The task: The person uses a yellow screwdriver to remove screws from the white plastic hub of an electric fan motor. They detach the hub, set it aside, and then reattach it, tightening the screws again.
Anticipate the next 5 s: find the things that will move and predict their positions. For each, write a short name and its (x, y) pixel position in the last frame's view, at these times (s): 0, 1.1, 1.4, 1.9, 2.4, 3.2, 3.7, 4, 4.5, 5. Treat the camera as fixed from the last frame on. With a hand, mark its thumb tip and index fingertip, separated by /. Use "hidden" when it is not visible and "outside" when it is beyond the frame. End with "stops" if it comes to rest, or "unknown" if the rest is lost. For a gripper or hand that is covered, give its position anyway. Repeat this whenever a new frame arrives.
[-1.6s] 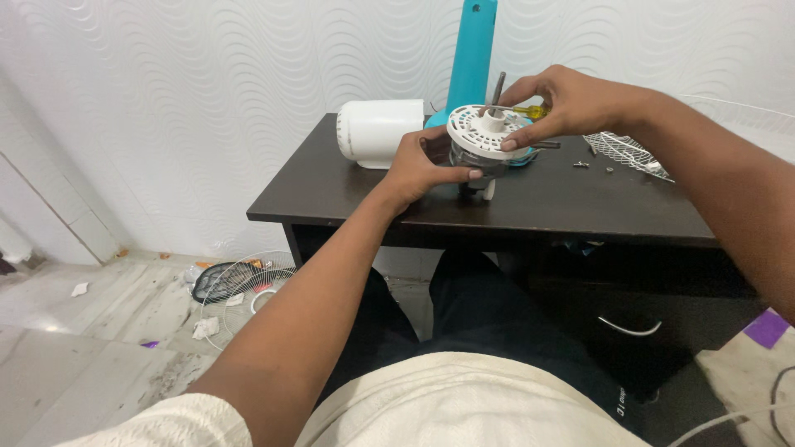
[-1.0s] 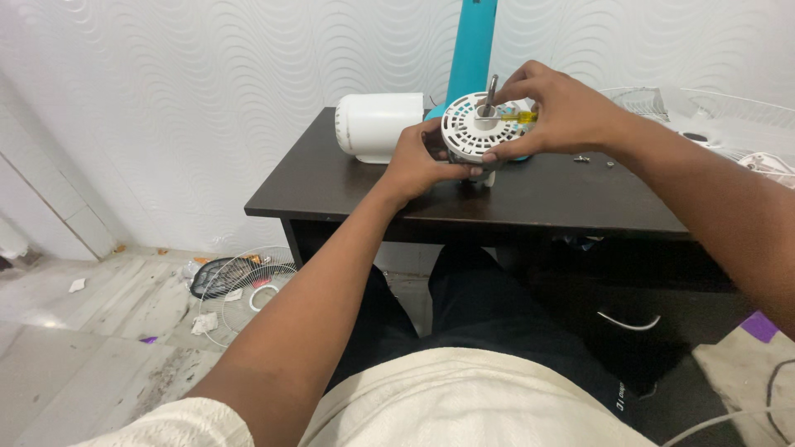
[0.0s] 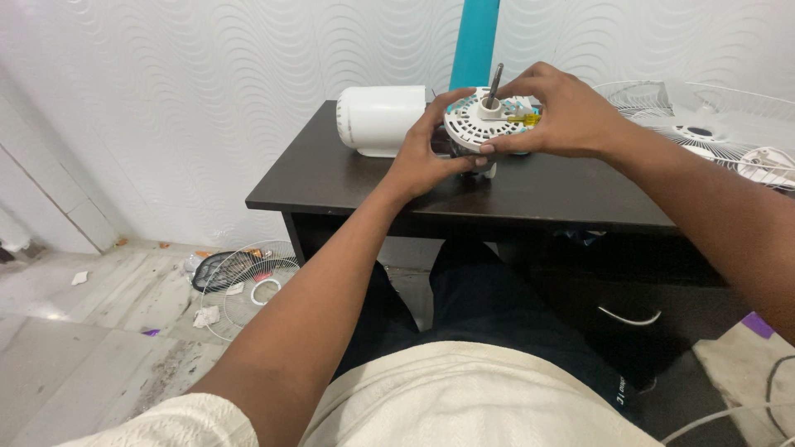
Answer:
yellow screwdriver: (525, 119) (595, 92) (589, 165) (593, 174) stops
small metal screw: (581, 155) (581, 155) hidden hidden hidden hidden (569, 58) (514, 19) (480, 37) (504, 119)
right hand: (495, 154)/(510, 98) (587, 70)/(582, 83) (591, 164)/(596, 157) (595, 164)/(578, 154) (591, 159)/(580, 157) (584, 157)/(582, 152) (574, 61)/(573, 56) (523, 35)/(529, 21) (497, 39)/(495, 34) (507, 122)/(515, 114)

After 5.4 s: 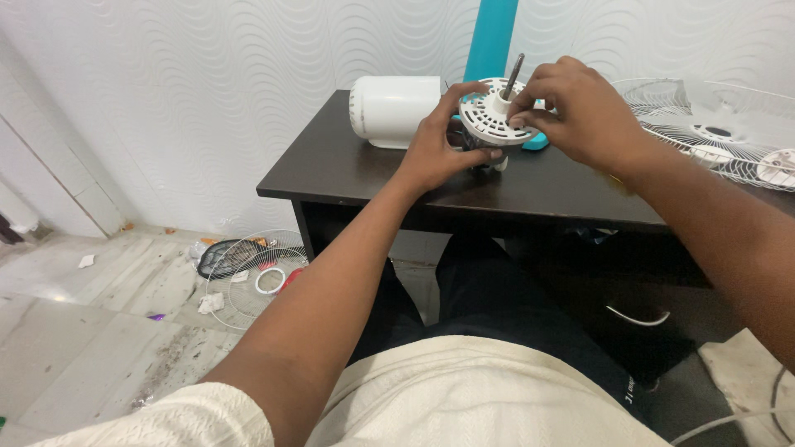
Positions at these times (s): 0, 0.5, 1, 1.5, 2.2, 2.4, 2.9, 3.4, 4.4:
right hand: (515, 127)/(523, 115) (520, 117)/(511, 112) (516, 120)/(513, 110) (516, 123)/(516, 106) (522, 125)/(519, 111) (525, 121)/(524, 106) (525, 119)/(524, 107) (524, 115)/(526, 100) (519, 147)/(518, 112)

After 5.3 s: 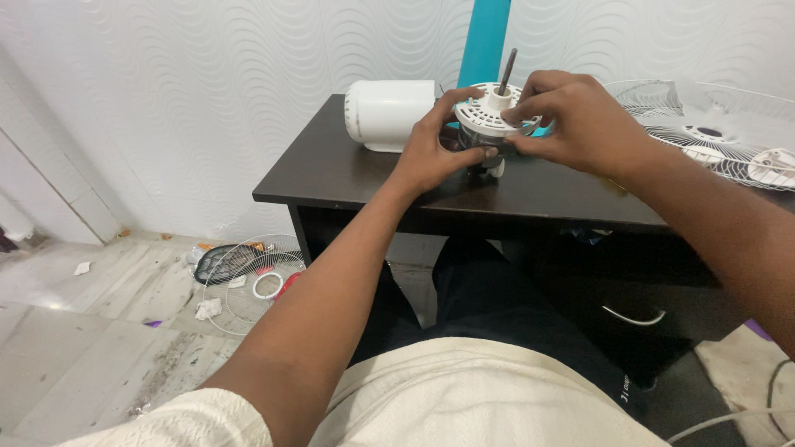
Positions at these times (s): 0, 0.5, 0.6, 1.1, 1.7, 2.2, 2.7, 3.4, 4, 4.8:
yellow screwdriver: (611, 184) (611, 184) (611, 184) (596, 165) (579, 57) (535, 81) (532, 83) (531, 80) (530, 74) (537, 75)
left hand: (492, 157)/(480, 94) (491, 154)/(478, 85) (491, 153)/(475, 86) (490, 153)/(470, 71) (493, 165)/(473, 73) stops
right hand: (513, 142)/(508, 118) (514, 147)/(505, 100) (524, 130)/(529, 84) (598, 169)/(603, 162) (590, 67)/(587, 54) (554, 75)/(546, 68) (551, 73)/(542, 69) (545, 72)/(548, 56) (547, 54)/(539, 34) (553, 67)/(547, 46)

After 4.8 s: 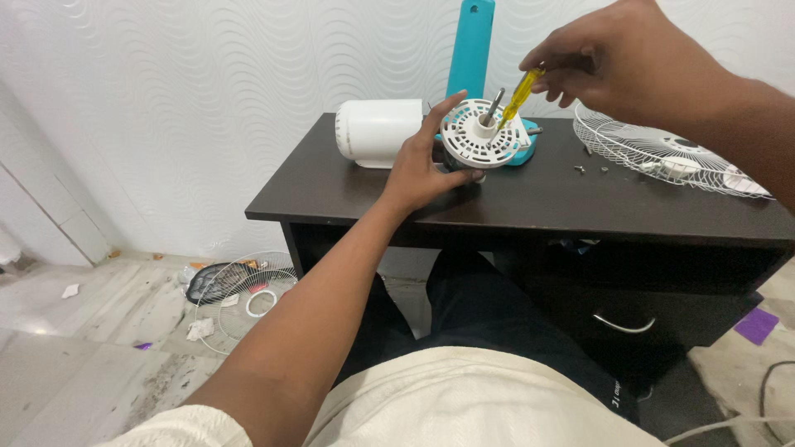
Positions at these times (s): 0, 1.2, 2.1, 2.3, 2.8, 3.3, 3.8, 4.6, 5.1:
yellow screwdriver: (519, 96) (519, 109) (520, 112) (515, 105) (558, 78) (575, 182) stops
right hand: (536, 86)/(530, 66) (523, 82)/(539, 71) (535, 83)/(544, 67) (541, 90)/(541, 72) (589, 57)/(603, 64) (593, 192)/(603, 183) (584, 166)/(582, 161) (585, 167)/(575, 157) (579, 163)/(571, 158)

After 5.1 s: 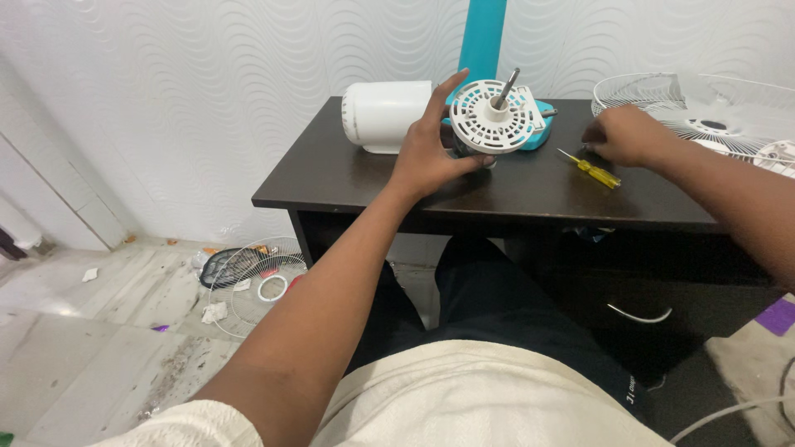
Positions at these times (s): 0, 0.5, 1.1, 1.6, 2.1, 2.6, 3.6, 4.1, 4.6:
small metal screw: hidden hidden (520, 75) (502, 93) (507, 85) (516, 77) hidden hidden hidden
left hand: (495, 167)/(465, 71) (494, 167)/(464, 70) (493, 170)/(473, 75) (492, 168)/(481, 74) (491, 169)/(475, 74) (492, 168)/(477, 73) (491, 150)/(448, 79) (494, 162)/(480, 90) (493, 163)/(484, 95)
right hand: (595, 147)/(586, 142) (592, 149)/(589, 146) (529, 79)/(528, 70) (516, 94)/(510, 87) (517, 91)/(518, 77) (520, 87)/(521, 75) (504, 71)/(508, 69) (505, 70)/(512, 71) (510, 74)/(514, 71)

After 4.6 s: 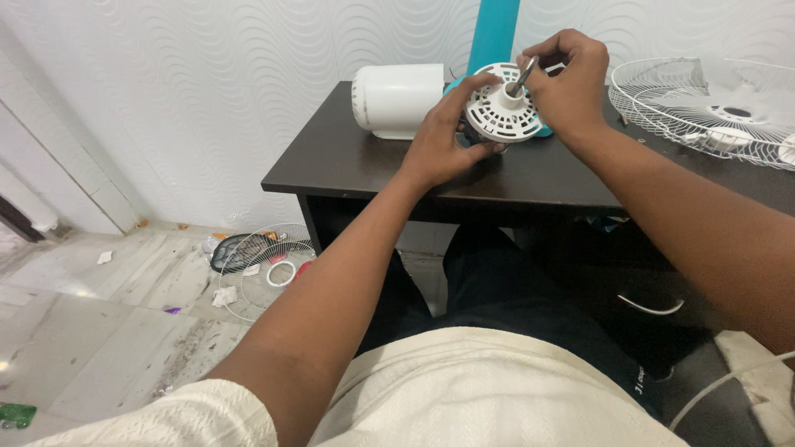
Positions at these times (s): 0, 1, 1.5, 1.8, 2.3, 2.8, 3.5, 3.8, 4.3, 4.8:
small metal screw: hidden (515, 63) (507, 84) (506, 84) (501, 82) stops
right hand: (524, 59)/(528, 56) (527, 66)/(525, 56) (519, 85)/(519, 76) (522, 80)/(516, 67) (524, 68)/(512, 65) (530, 62)/(506, 68) (525, 68)/(504, 68) (522, 75)/(500, 71) (515, 72)/(500, 66) (509, 77)/(504, 66)

